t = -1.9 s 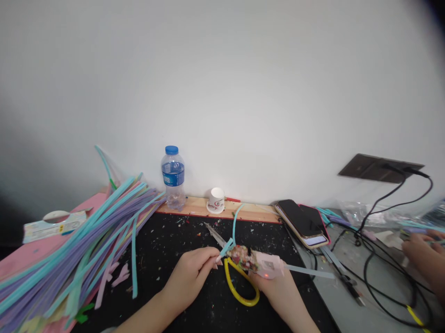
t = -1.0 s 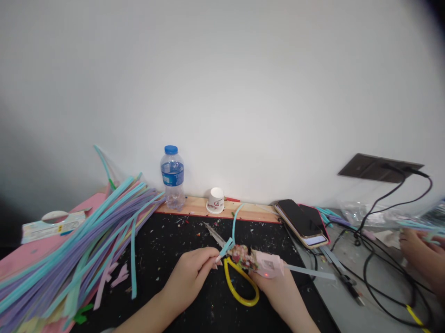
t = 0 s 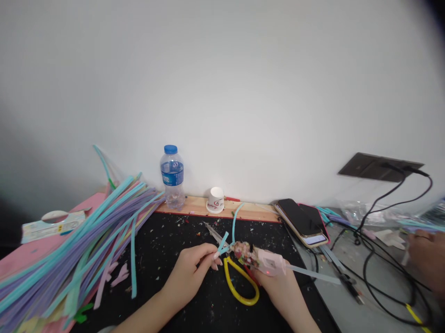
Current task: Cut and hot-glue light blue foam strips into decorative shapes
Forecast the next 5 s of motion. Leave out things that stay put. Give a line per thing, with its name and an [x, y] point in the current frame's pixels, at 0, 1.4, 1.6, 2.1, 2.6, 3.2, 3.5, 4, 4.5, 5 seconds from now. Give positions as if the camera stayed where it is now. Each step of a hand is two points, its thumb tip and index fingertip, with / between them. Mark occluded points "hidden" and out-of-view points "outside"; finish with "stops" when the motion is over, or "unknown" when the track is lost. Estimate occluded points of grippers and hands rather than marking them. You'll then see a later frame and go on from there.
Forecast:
pink hot glue gun: [262, 261] [269, 243] [269, 245] [270, 252] stops
short folded light blue strip: [222, 246] [214, 240] [212, 244] [221, 264] [216, 252] [217, 256] [216, 255] [216, 250] [210, 253] [213, 252]
long light blue strip: [234, 220] [234, 220] [234, 220] [234, 220] [234, 220] [234, 220] [234, 220] [231, 224] [227, 227] [255, 229]
left hand: [216, 252]/[222, 264] [211, 242]/[214, 251] [210, 243]/[210, 258] [218, 258]/[214, 273] [211, 246]/[210, 264] [214, 253]/[215, 265] [212, 252]/[213, 262] [208, 248]/[210, 260] [205, 254]/[214, 254] [208, 252]/[217, 250]
right hand: [252, 264]/[249, 270] [274, 253]/[271, 236] [279, 258]/[275, 239] [234, 276]/[228, 243] [225, 254]/[220, 255] [229, 255]/[228, 264] [231, 253]/[229, 261] unknown

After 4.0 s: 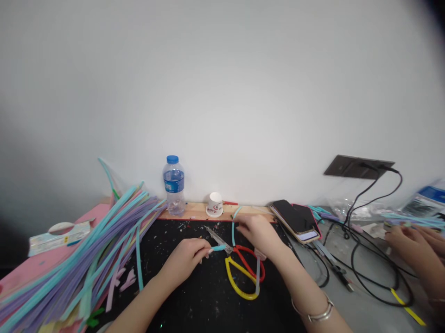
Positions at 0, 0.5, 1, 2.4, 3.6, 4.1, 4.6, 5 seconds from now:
long light blue strip: [230, 225] [226, 228] [251, 226] [213, 257] [215, 256] stops
left hand: [210, 248]/[212, 259] [207, 254]/[215, 254] [210, 253]/[219, 250] [203, 243]/[213, 241] [208, 254]/[208, 258] [208, 254]/[208, 259] [211, 256]/[212, 257] [213, 257]/[215, 265]

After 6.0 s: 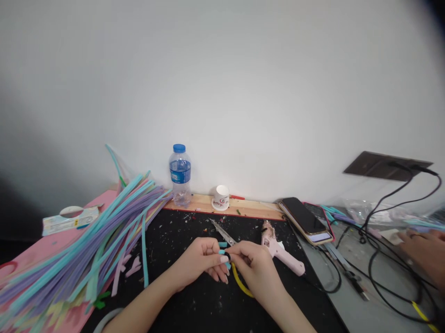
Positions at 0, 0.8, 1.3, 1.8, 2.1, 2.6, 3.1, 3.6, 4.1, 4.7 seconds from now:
long light blue strip: [227, 262] [228, 252] [227, 254] [232, 266] [232, 267] [231, 260] [220, 255] [219, 252] [222, 255] [249, 295]
left hand: [230, 258]/[219, 261] [225, 242]/[215, 257] [224, 256]/[224, 258] [231, 271]/[229, 271] [230, 269]/[223, 275] [225, 260]/[226, 266] [211, 245]/[216, 246] [214, 242]/[217, 246] [219, 251]/[223, 253] [216, 288]/[212, 298]
right hand: [232, 254]/[224, 260] [230, 256]/[219, 242] [232, 255]/[232, 256] [235, 260]/[236, 266] [235, 262]/[237, 269] [237, 263]/[237, 261] [232, 251]/[228, 258] [233, 250]/[223, 253] [236, 255]/[224, 249] [256, 264]/[254, 256]

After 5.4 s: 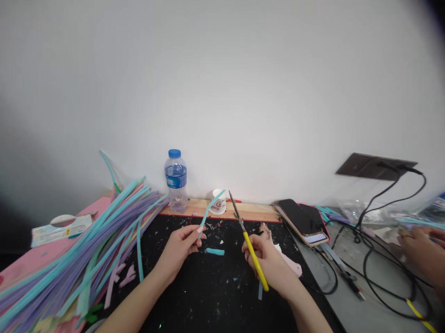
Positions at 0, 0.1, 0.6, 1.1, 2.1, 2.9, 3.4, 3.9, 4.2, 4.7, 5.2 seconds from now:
red and yellow scissors: [248, 240] [245, 241] [253, 248] [240, 263] [243, 268] [235, 271] [255, 251] [237, 237] [229, 229] stops
long light blue strip: [209, 206] [210, 206] [207, 205] [223, 222] [232, 223] [219, 232] [217, 238] [212, 238] [195, 220] [201, 229] [202, 231]
short folded light blue strip: hidden hidden hidden hidden hidden hidden [219, 287] [219, 287] [219, 287] [216, 289] [213, 258]
left hand: [204, 228]/[206, 230] [205, 229]/[207, 231] [202, 227]/[201, 231] [214, 241]/[212, 250] [216, 248]/[210, 255] [210, 246]/[205, 249] [216, 251]/[220, 246] [202, 237]/[205, 241] [193, 225]/[195, 216] [202, 229]/[200, 221] [205, 230]/[203, 229]
right hand: [247, 256]/[245, 254] [242, 256]/[247, 258] [252, 258]/[259, 258] [241, 273]/[249, 275] [241, 287]/[252, 286] [231, 288]/[246, 296] [252, 261]/[266, 270] [242, 243]/[241, 233] [235, 232]/[230, 224] [233, 293]/[222, 294] [226, 256]/[217, 261]

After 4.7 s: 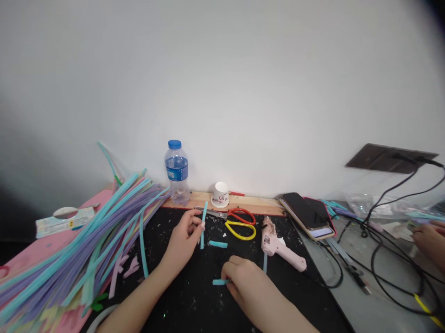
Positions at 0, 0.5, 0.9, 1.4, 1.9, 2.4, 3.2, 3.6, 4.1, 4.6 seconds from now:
long light blue strip: [204, 223] [205, 224] [206, 225] [214, 235] [214, 238] [215, 242] [226, 270] [227, 252] [219, 255] [215, 260]
short folded light blue strip: [220, 282] [216, 251] stops
left hand: [205, 223]/[203, 215] [208, 224]/[206, 223] [209, 225]/[206, 225] [216, 231]/[213, 236] [221, 237]/[219, 250] [220, 236]/[217, 253] [221, 272]/[209, 282] [223, 256]/[220, 265] [212, 235]/[212, 248] [208, 233]/[212, 236]
right hand: [236, 286]/[225, 288] [229, 250]/[220, 255] [226, 253]/[220, 257] [224, 254]/[224, 250] [229, 246]/[232, 246] [230, 243]/[233, 250] [226, 257]/[232, 257] [232, 245]/[241, 249] [238, 262]/[233, 269] [233, 260]/[229, 264]

